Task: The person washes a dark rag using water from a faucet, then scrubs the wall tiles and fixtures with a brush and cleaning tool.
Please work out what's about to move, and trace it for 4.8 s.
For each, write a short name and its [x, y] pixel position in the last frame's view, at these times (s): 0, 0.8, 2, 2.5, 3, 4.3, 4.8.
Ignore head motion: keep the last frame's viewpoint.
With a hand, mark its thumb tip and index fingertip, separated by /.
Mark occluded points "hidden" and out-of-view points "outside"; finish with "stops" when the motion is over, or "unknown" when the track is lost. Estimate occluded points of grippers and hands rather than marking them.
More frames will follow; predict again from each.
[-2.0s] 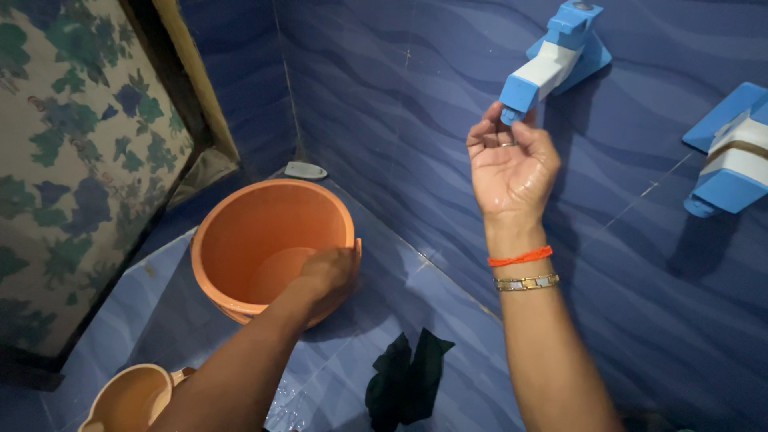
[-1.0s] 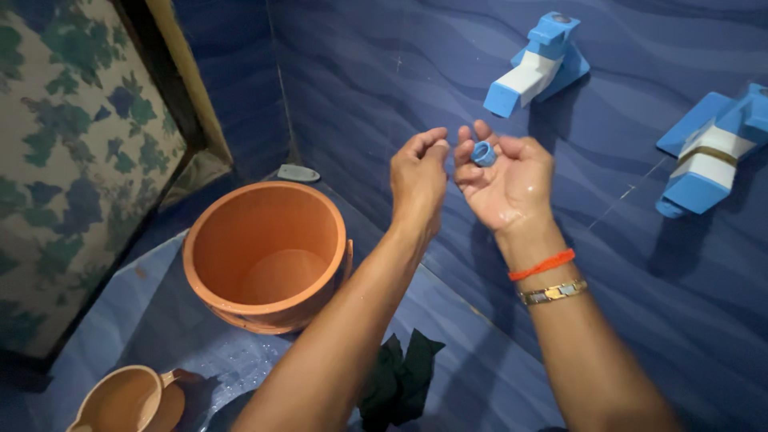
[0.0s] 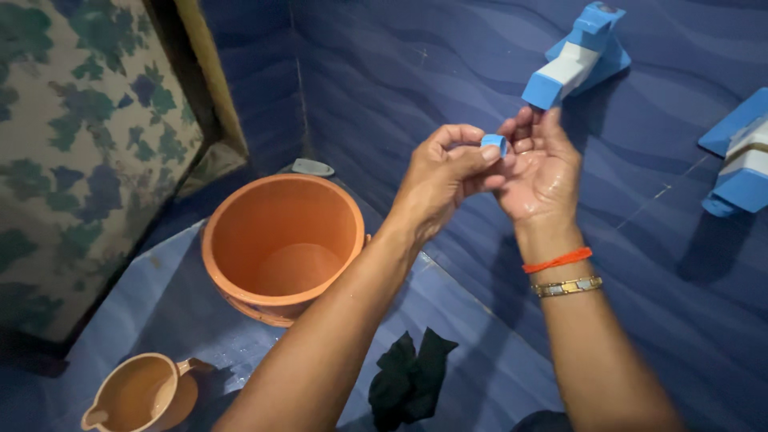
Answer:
small blue faucet nozzle: [493, 145] [476, 144] [491, 163] hidden hidden [400, 197] [488, 227]
left hand: [489, 146]/[481, 136] [460, 125]/[472, 151] [486, 171]/[492, 174] [486, 157]/[488, 173] [373, 337]/[362, 312] outside [66, 364]/[36, 330]
right hand: [554, 108]/[537, 112] [546, 106]/[523, 115] [493, 172]/[491, 153] [444, 168]/[430, 162] [192, 284]/[185, 273] [393, 217]/[390, 199] [493, 216]/[474, 216]

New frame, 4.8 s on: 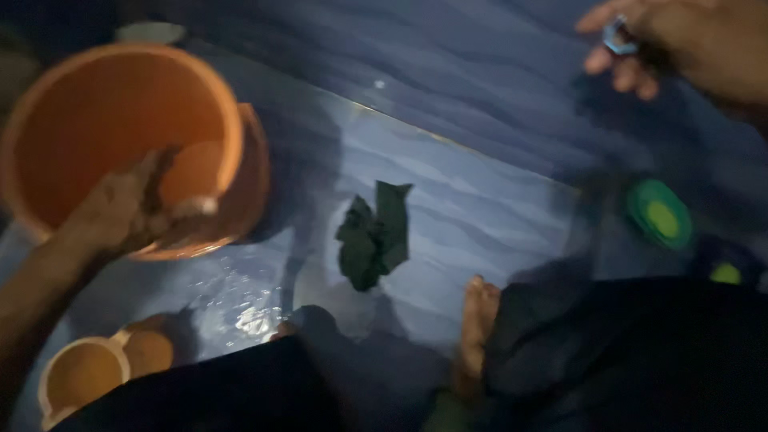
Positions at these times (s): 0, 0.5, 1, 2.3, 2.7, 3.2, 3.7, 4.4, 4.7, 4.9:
orange plastic bucket: [132, 150] [410, 85] [462, 176] [513, 178] [556, 202] [555, 195] [484, 159] [473, 105] [419, 118] [388, 84]
small blue faucet nozzle: [619, 36] [637, 135] hidden [618, 136] hidden hidden hidden hidden hidden hidden
white scrub brush with green bristles: [150, 32] [150, 32] [150, 32] [150, 32] [150, 32] [407, 21] [370, 77] [355, 48] [219, 48] [214, 58]
left hand: [172, 205]/[142, 177] [347, 163]/[343, 167] [426, 179]/[433, 181] [445, 136]/[455, 137] [437, 80]/[450, 59] [400, 42]/[397, 29] [382, 92]/[366, 63] [381, 43]/[367, 27] [262, 34]/[231, 18] [247, 37]/[213, 25]
right hand: [634, 12]/[598, 23] [639, 115]/[631, 133] [516, 206]/[510, 207] [591, 147]/[604, 140] [603, 170]/[609, 169] [611, 158]/[618, 157] [554, 126]/[567, 128] [460, 157]/[468, 148] [485, 115]/[490, 119] [485, 91]/[483, 91]

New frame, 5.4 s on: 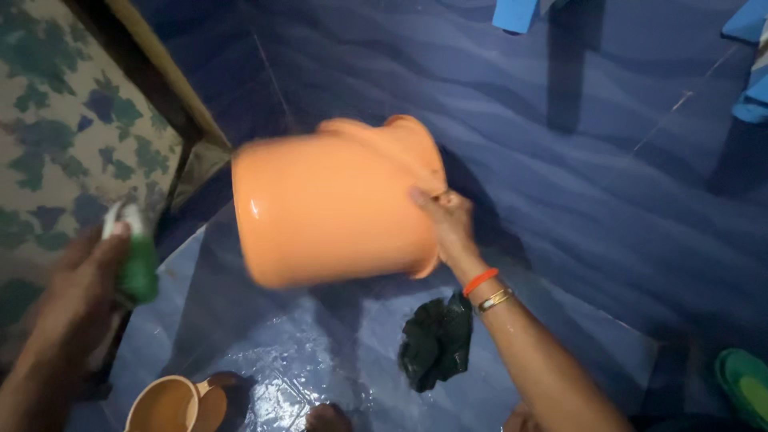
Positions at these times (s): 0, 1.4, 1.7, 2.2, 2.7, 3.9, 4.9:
orange plastic bucket: [340, 204] [405, 229] [409, 230] [412, 239] [419, 243] stops
white scrub brush with green bristles: [131, 250] [356, 290] [363, 312] [342, 308] [414, 221] [445, 82] [400, 101]
dark green rag: [436, 341] [436, 341] [436, 341] [439, 358] [538, 364] stops
left hand: [120, 232]/[125, 235] [398, 287]/[378, 242] [378, 323]/[385, 270] [355, 324]/[364, 289] [454, 215]/[457, 212] [437, 81]/[444, 61] [428, 110]/[423, 85]
right hand: [411, 189]/[425, 206] [524, 29]/[534, 33] [571, 132]/[566, 121] [444, 373]/[453, 365] [528, 236]/[522, 231] [492, 111]/[489, 94] [459, 139]/[450, 133]

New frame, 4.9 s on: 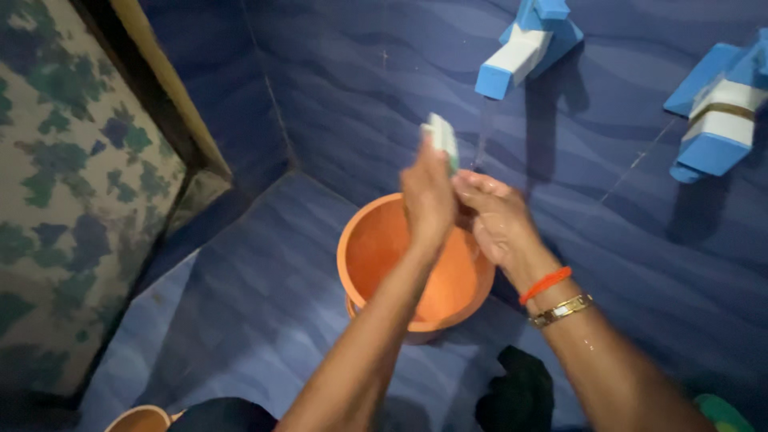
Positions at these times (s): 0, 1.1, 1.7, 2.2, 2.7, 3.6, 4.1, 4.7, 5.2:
small blue faucet nozzle: hidden [535, 165] [555, 164] [557, 177] [542, 194] [498, 198] [509, 191] [522, 184] [529, 180]
white scrub brush with green bristles: [443, 146] [476, 83] [493, 17] [525, 47] [542, 63] [519, 128] [472, 116] [474, 106] [465, 96]
left hand: [442, 152]/[437, 130] [467, 83]/[439, 73] [540, 55]/outside [503, 62]/[520, 24] [512, 98]/[534, 56] [501, 148]/[532, 109] [437, 106]/[465, 98] [423, 105]/[456, 91] [421, 90]/[457, 85]
right hand: [465, 177]/[456, 172] [553, 153]/[537, 171] [575, 152]/[556, 170] [570, 164]/[560, 179] [557, 183]/[550, 179] [520, 191]/[511, 177] [512, 183]/[499, 173] [533, 175]/[524, 170] [537, 178]/[537, 167]

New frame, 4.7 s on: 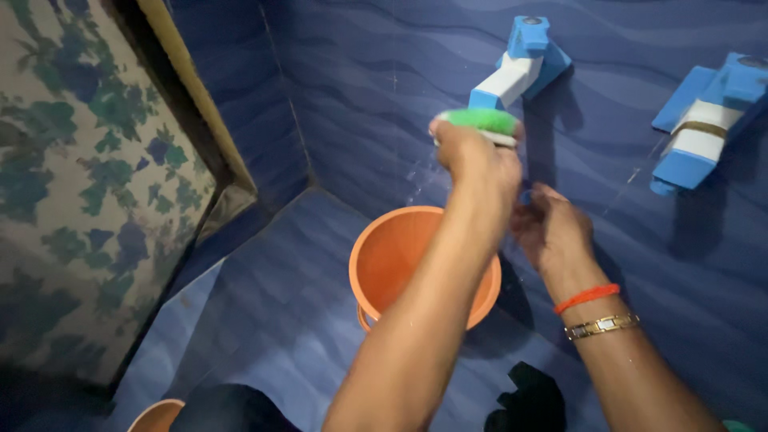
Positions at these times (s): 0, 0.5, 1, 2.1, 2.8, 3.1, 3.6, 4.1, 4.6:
small blue faucet nozzle: [527, 197] [534, 193] [520, 194] [492, 199] [459, 217] [458, 215] [448, 222] stops
white scrub brush with green bristles: [478, 125] [470, 116] [465, 83] [475, 198] [418, 212] [435, 202] [429, 196] [447, 218] [424, 212]
left hand: [430, 123]/[461, 111] [429, 110]/[462, 105] [456, 81]/[454, 80] [477, 205]/[467, 184] [410, 202]/[416, 188] [433, 210]/[426, 185] [428, 197]/[430, 176] [442, 220]/[438, 197] [430, 226]/[417, 203]
right hand: [536, 188]/[529, 184] [541, 192]/[541, 181] [530, 195]/[528, 181] [494, 195]/[487, 189] [459, 224]/[465, 203] [459, 218]/[456, 207] [458, 215]/[453, 210] [463, 213]/[459, 209] [448, 224]/[439, 214]

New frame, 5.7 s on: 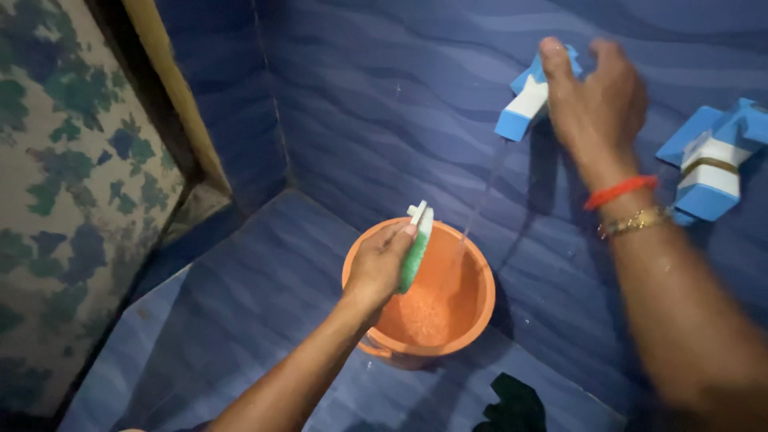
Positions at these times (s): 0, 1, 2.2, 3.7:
white scrub brush with green bristles: [415, 246] [414, 246] [437, 187] [396, 269]
left hand: [412, 226]/[421, 224] [410, 227]/[421, 230] [448, 212]/[438, 184] [387, 250]/[397, 258]
right hand: [560, 50]/[599, 44] [579, 94]/[571, 101] [467, 212]/[450, 212] [552, 81]/[575, 95]

